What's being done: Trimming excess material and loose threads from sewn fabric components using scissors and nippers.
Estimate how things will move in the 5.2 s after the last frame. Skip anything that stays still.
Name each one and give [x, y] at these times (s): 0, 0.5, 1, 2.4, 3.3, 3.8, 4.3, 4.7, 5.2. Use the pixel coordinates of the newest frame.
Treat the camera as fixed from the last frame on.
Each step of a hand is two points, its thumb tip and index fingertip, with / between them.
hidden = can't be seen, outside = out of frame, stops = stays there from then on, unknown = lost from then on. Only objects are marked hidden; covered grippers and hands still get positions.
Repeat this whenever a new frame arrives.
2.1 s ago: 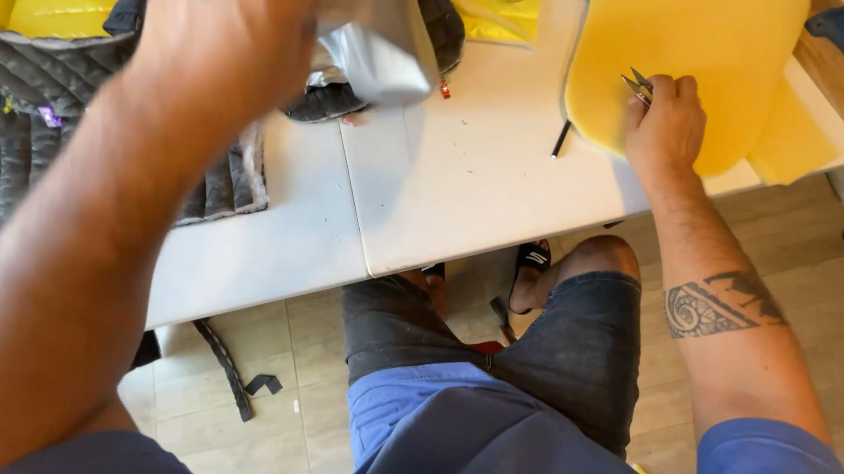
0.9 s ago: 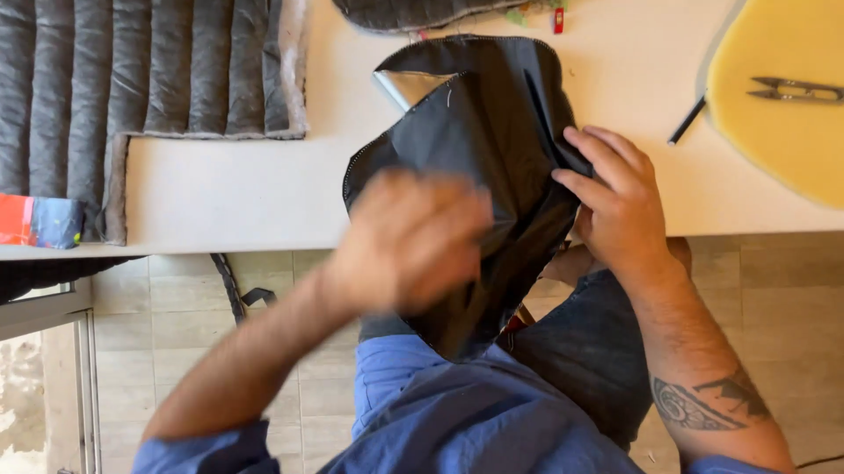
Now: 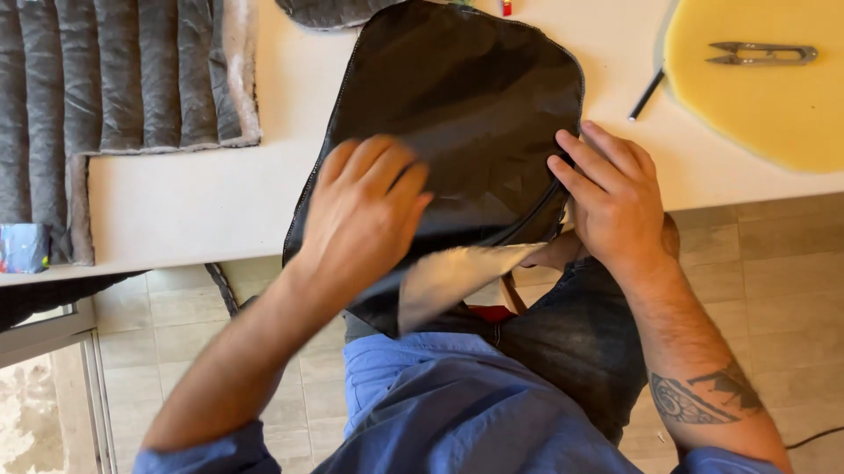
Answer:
black fabric panel with silver backing: [448, 145] [442, 133] [453, 133] [456, 125] [427, 168] [417, 171] [418, 159] [437, 127] [434, 135]
left hand: [432, 195]/[422, 169] [526, 180]/[536, 107] [538, 139]/[533, 67] [539, 125]/[531, 54] [507, 262]/[531, 166] [506, 258]/[531, 165] [508, 261]/[533, 165] [519, 231]/[538, 177] [517, 239]/[509, 173]
right hand: [576, 167]/[550, 159] [625, 193]/[606, 187] [554, 230]/[554, 237] [521, 277]/[515, 294] unknown

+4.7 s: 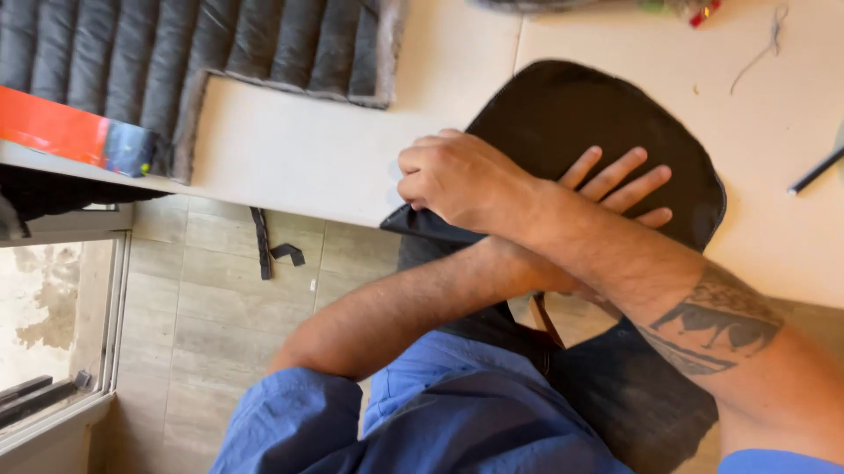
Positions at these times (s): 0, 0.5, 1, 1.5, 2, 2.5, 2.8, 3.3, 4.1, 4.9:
black fabric panel with silver backing: [574, 145] [578, 154] [567, 166] [602, 169] [610, 162] [593, 159] [603, 194] [593, 181] [563, 170] [573, 146]
gray quilted panel with silver pocket: [541, 4] [541, 4] [541, 4] [541, 4] [541, 4] [541, 4] [541, 4] outside outside outside
left hand: [629, 277]/[675, 229] [635, 288]/[653, 219] [667, 269]/[680, 171] [564, 167]/[586, 83] [553, 216]/[570, 133] [495, 183]/[499, 103] [536, 186]/[546, 107] outside outside [619, 132]/[660, 37]
right hand: [416, 207]/[412, 194] [458, 201]/[435, 150] [679, 202]/[707, 142] [659, 200]/[697, 141] [660, 198]/[701, 129] [659, 189]/[714, 113] [658, 236]/[732, 159] [629, 260]/[688, 184] [617, 181]/[665, 109] [631, 85]/[677, 14]

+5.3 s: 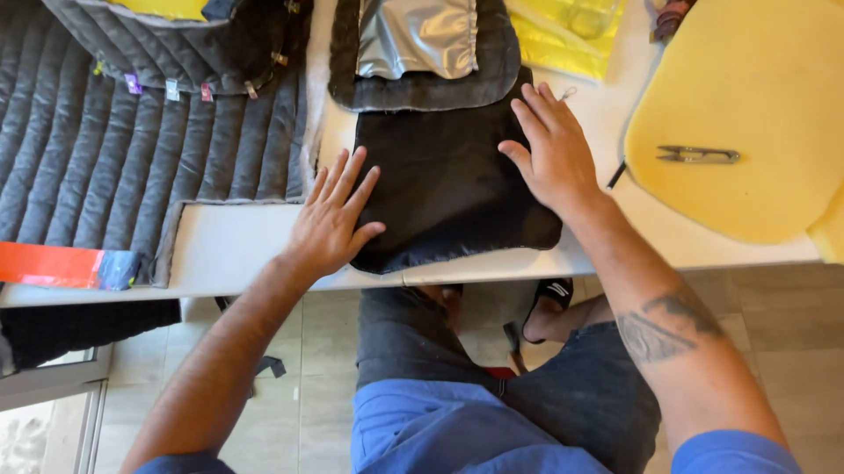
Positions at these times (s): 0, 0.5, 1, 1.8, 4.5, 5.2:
black fabric panel with silver backing: [448, 184] [452, 195] [455, 171] [445, 173] [433, 187] [427, 213]
left hand: [393, 230]/[385, 173] [402, 252]/[389, 193] [446, 234]/[450, 230] [462, 248]/[462, 241] [425, 237]/[405, 171] [428, 308]/[402, 237]
right hand: [492, 155]/[507, 107] [523, 263]/[530, 202] [607, 259]/[618, 220] [548, 193]/[556, 192] unknown

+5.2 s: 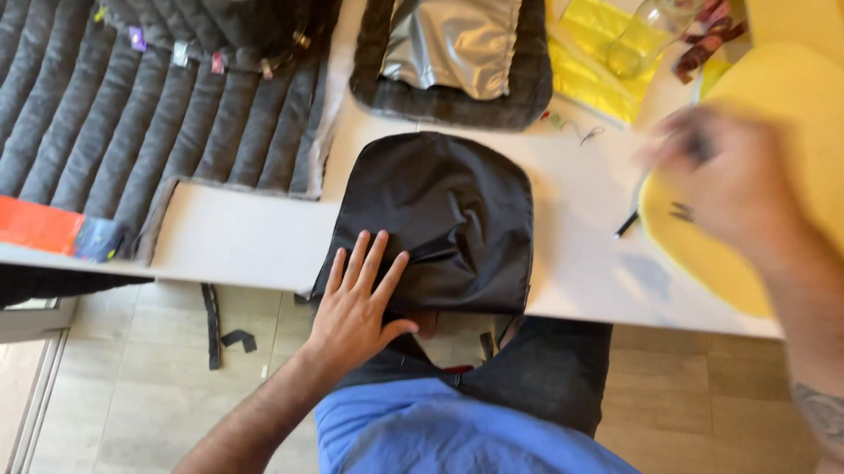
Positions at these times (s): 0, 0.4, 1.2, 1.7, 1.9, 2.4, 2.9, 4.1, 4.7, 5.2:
black fabric panel with silver backing: [435, 230] [436, 230] [448, 249] outside outside outside outside [472, 433] [508, 349] [482, 260]
large scissors with black handles: [695, 142] [526, 159] [621, 262] outside outside outside outside [620, 406] [709, 393] [671, 308]
left hand: [421, 328]/[406, 252] [419, 288]/[399, 242] [335, 215]/[323, 178] outside outside outside outside [436, 418]/[409, 393] [380, 341]/[374, 308] [401, 230]/[411, 191]
right hand: [665, 125]/[674, 117] [507, 190]/[534, 175] [567, 242]/[574, 235] outside outside outside outside/[639, 431] [513, 387]/[529, 382] [621, 335]/[647, 333] [616, 289]/[631, 281]

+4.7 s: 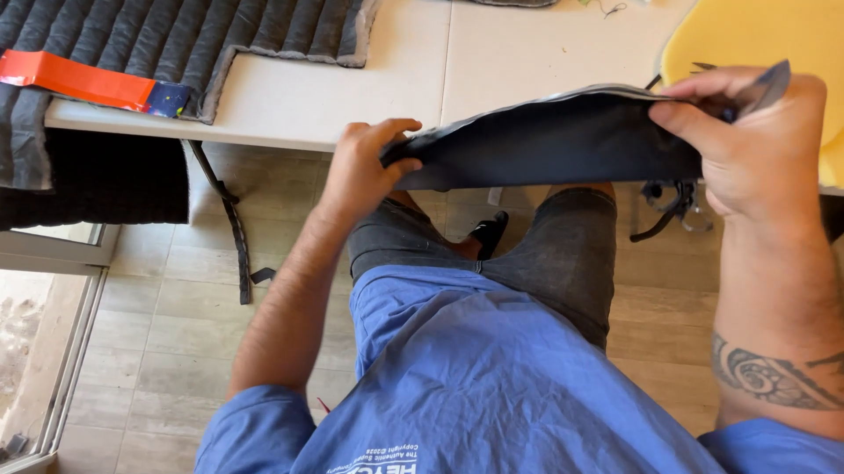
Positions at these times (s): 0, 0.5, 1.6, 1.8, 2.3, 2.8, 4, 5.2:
black fabric panel with silver backing: [541, 142] [511, 111] [513, 112] [496, 108] [488, 127] [484, 128] [496, 122] [476, 127]
large scissors with black handles: [725, 132] [689, 131] [622, 171] [624, 166] [627, 181] [656, 198] [645, 224] [645, 207]
left hand: [420, 166]/[417, 125] [436, 88]/[445, 52] [428, 89]/[428, 69] [424, 83]/[438, 58] [412, 69]/[408, 57] [411, 73]/[414, 42] [395, 64]/[396, 58] [386, 68]/[389, 51]
right hand: [645, 103]/[669, 89] [637, 124]/[651, 115] [595, 153]/[593, 153] [597, 149]/[595, 152] [593, 161]/[599, 161] [631, 172]/[637, 179] [618, 191]/[636, 193] [608, 190]/[627, 185]

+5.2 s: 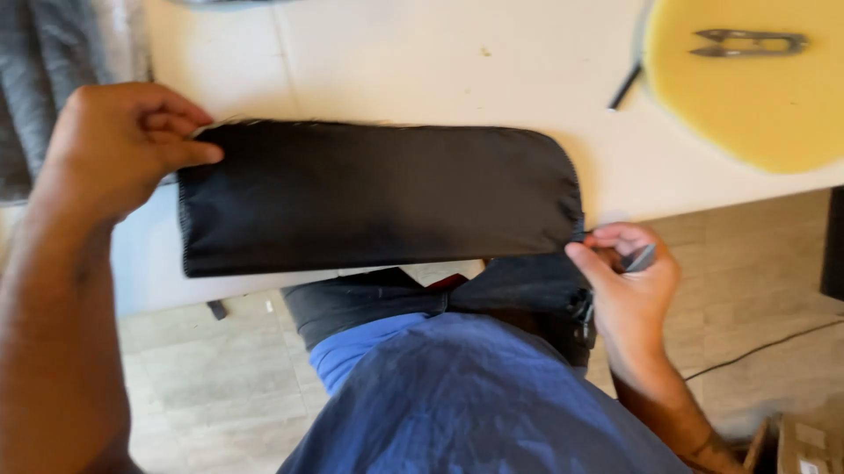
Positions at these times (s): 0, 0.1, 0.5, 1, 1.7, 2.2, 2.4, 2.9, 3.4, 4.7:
black fabric panel with silver backing: [382, 198] [379, 200] [390, 199] [395, 216] [400, 202] [397, 190] [395, 182] [386, 173] [386, 173] [384, 145]
large scissors with black handles: [620, 273] [623, 273] [621, 264] [614, 267] [615, 285] [603, 260] [601, 256] [610, 324] [614, 356] [694, 253]
left hand: [217, 159]/[207, 124] [222, 157]/[213, 127] [322, 124]/[303, 74] [507, 159]/[513, 155] [511, 187]/[543, 166] [506, 151]/[525, 127] [504, 138]/[520, 116] [485, 95]/[499, 55] [557, 421]/[546, 297] [236, 120]/[192, 83]
right hand: [573, 242]/[596, 236] [570, 249]/[596, 242] [564, 244]/[591, 239] [562, 247]/[587, 248] [568, 257]/[572, 249] [564, 237]/[560, 248] [565, 235]/[560, 240] [588, 308]/[580, 305] [585, 341]/[561, 346] [585, 248]/[653, 251]

